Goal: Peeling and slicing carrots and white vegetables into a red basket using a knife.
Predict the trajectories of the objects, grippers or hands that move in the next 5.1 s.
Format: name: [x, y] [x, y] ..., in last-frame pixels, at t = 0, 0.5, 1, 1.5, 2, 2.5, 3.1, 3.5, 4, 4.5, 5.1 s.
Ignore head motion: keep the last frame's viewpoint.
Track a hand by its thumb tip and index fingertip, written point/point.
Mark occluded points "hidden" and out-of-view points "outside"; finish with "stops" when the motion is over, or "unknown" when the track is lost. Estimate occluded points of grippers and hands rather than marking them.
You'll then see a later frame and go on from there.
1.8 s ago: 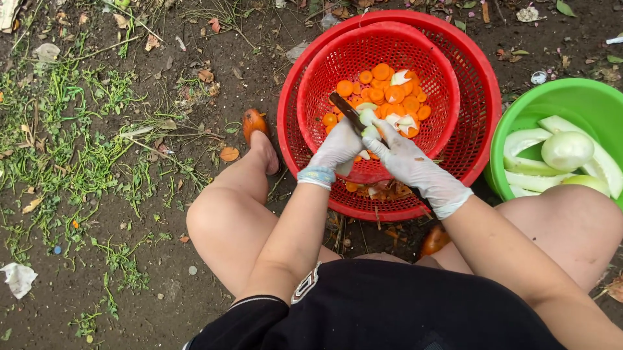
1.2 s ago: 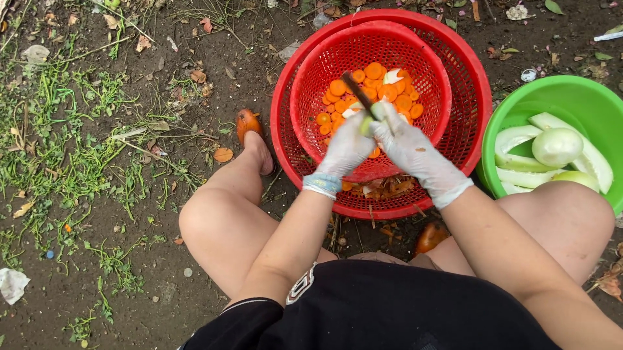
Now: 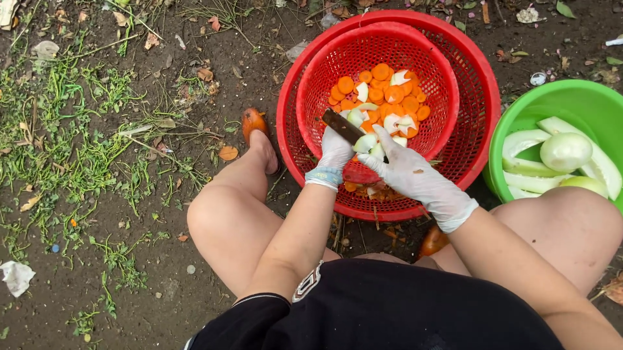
knife with black handle: [358, 137] [360, 126] [356, 133] [358, 115] [368, 143] [382, 95] [361, 109] [360, 139] [358, 115] [364, 142] [364, 142]
peeled pale green vegetable strip: [366, 144] [370, 134] [366, 137] [369, 122] [357, 123] [379, 125] [370, 117] [371, 144] [366, 116] [373, 148] [377, 151]
left hand: [362, 123]/[360, 120] [363, 129]/[360, 122] [365, 123]/[360, 125] [367, 135]/[360, 126] [370, 127]/[364, 122] [387, 137]/[387, 114] [376, 123]/[370, 114] [365, 127]/[362, 124] [377, 125]/[366, 119] [366, 123]/[365, 114] [367, 120]/[367, 124]
right hand: [361, 159]/[379, 125] [367, 143]/[387, 114] [361, 148]/[384, 116] [362, 132]/[371, 106] [365, 157]/[379, 127] [379, 102]/[384, 109] [367, 123]/[373, 116] [365, 149]/[374, 128] [366, 134]/[373, 113] [368, 158]/[383, 131] [365, 155]/[378, 128]

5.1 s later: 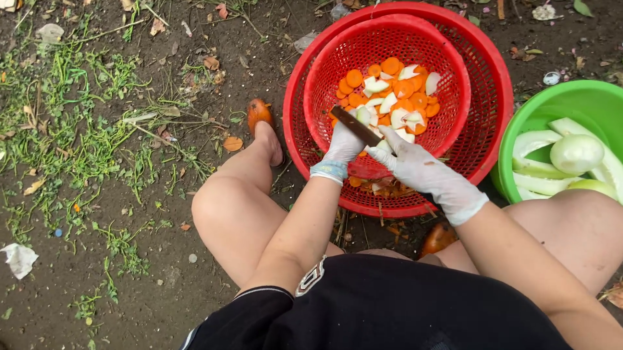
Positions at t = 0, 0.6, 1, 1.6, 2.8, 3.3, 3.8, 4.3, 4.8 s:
knife with black handle: [368, 136] [366, 119] [362, 104] [367, 133] [370, 103] [361, 125] [364, 117] [361, 115] [366, 133]
peeled pale green vegetable strip: [380, 146] [375, 116] [370, 113] [374, 129] [372, 115] [373, 134] [371, 129] [373, 119] [377, 144]
left hand: [371, 114]/[370, 119] [384, 123]/[373, 117] [380, 121]/[367, 112] [370, 120]/[367, 123] [385, 125]/[375, 114] [372, 116]/[374, 121] [369, 118]/[367, 112] [379, 122]/[374, 120] [370, 126]/[366, 121]
right hand: [368, 149]/[382, 123] [372, 137]/[381, 114] [364, 115]/[366, 107] [367, 145]/[381, 119] [375, 117]/[379, 104] [367, 146]/[378, 117] [370, 133]/[389, 105] [370, 130]/[381, 105] [366, 154]/[384, 118]

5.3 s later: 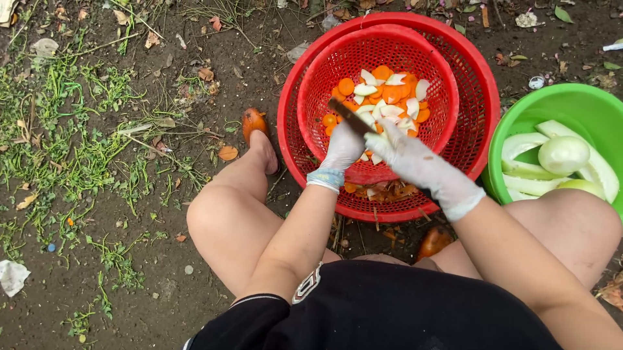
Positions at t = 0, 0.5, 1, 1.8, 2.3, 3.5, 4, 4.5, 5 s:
knife with black handle: [361, 127] [374, 108] [354, 111] [360, 114] [353, 115] [379, 98] [365, 137] [361, 137] [372, 109]
peeled pale green vegetable strip: [373, 139] [365, 122] [367, 115] [369, 123] [366, 120] [380, 129] [372, 142] [370, 145] [371, 121]
left hand: [368, 129]/[364, 128] [373, 127]/[370, 119] [369, 127]/[362, 119] [363, 122]/[360, 118] [367, 129]/[359, 127] [385, 138]/[380, 129] [365, 121]/[362, 124] [366, 126]/[359, 121] [380, 126]/[373, 120]
right hand: [371, 138]/[376, 114] [383, 119]/[387, 110] [362, 127]/[379, 107] [366, 125]/[387, 107] [362, 129]/[375, 109] [377, 104]/[374, 115] [365, 155]/[382, 126] [366, 148]/[377, 123] [376, 117]/[381, 102]

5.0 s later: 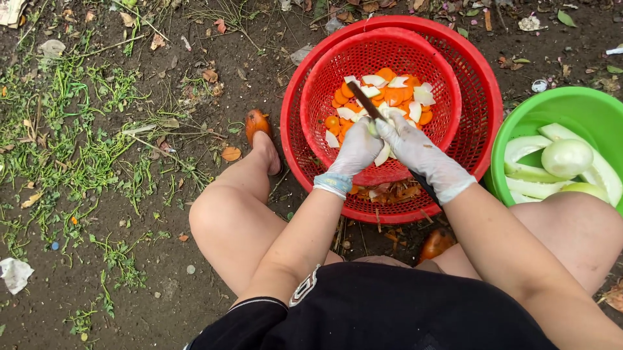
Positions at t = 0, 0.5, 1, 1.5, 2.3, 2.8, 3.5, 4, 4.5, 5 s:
knife with black handle: [375, 114] [364, 121] [362, 133] [378, 107] [372, 111] [368, 138] [368, 135] [372, 133] [379, 131] [392, 109]
peeled pale green vegetable strip: [374, 125] [376, 124] [374, 139] [380, 130] [383, 117] [378, 143] [375, 129] [378, 123] [385, 121] [398, 122]
left hand: [383, 130]/[376, 124] [382, 133]/[378, 126] [374, 130]/[372, 120] [388, 136]/[382, 126] [387, 132]/[381, 116] [378, 123]/[378, 124] [381, 132]/[378, 126] [383, 113]/[382, 123] [382, 114]/[387, 125] [398, 135]/[402, 108]
right hand: [378, 122]/[384, 107] [371, 136]/[381, 115] [369, 141]/[387, 117] [380, 114]/[390, 105] [374, 117]/[377, 112] [370, 154]/[380, 120] [375, 147]/[382, 113] [377, 152]/[383, 119] [378, 145]/[384, 118] [388, 123]/[393, 103]

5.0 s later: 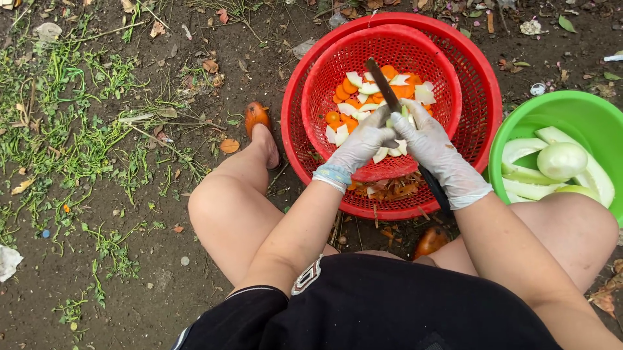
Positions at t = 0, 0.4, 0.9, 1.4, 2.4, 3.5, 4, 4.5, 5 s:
knife with black handle: [394, 106] [382, 116] [381, 120] [389, 107] [383, 109] [391, 110] [375, 123] [379, 118] [383, 107]
left hand: [399, 132]/[403, 106] [368, 109]/[381, 102] [377, 116]/[385, 106] [382, 119]/[393, 107] [380, 118]/[387, 115] [383, 119]/[390, 106] [369, 108]/[379, 97] [373, 104]/[385, 100] [378, 112]/[383, 109]
right hand: [390, 119]/[395, 100] [383, 130]/[391, 104] [377, 139]/[393, 105] [384, 120]/[397, 106] [382, 122]/[393, 111] [387, 119]/[394, 110] [374, 139]/[382, 106] [377, 132]/[389, 112] [380, 117]/[392, 99]

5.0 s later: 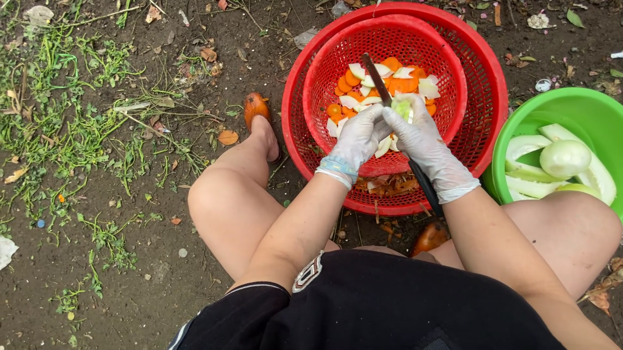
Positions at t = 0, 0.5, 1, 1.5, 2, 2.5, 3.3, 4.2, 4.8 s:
knife with black handle: [387, 102] [395, 113] [394, 109] [394, 103] [394, 102] [390, 119] [393, 100] outside [512, 65]
peeled pale green vegetable strip: [402, 110] [403, 109] [405, 108] [407, 105] [408, 106] [409, 97] hidden hidden hidden
peeled pale green vegetable strip: [522, 145] [522, 145] [522, 145] [522, 145] [522, 145] [522, 145] [522, 145] [517, 158] [445, 139]
left hand: [381, 107]/[387, 103] [380, 104]/[388, 94] [385, 107]/[392, 97] [389, 111]/[398, 103] [378, 90]/[396, 96] [379, 93]/[380, 100] [396, 128]/[397, 125] [499, 180]/[494, 166] [467, 137]/[465, 121]
right hand: [384, 112]/[397, 93] [398, 118]/[388, 102] [395, 113]/[395, 103] [391, 105]/[400, 102] [389, 108]/[395, 99] [384, 110]/[428, 67] [393, 131]/[408, 78] outside [487, 77]/[481, 83]

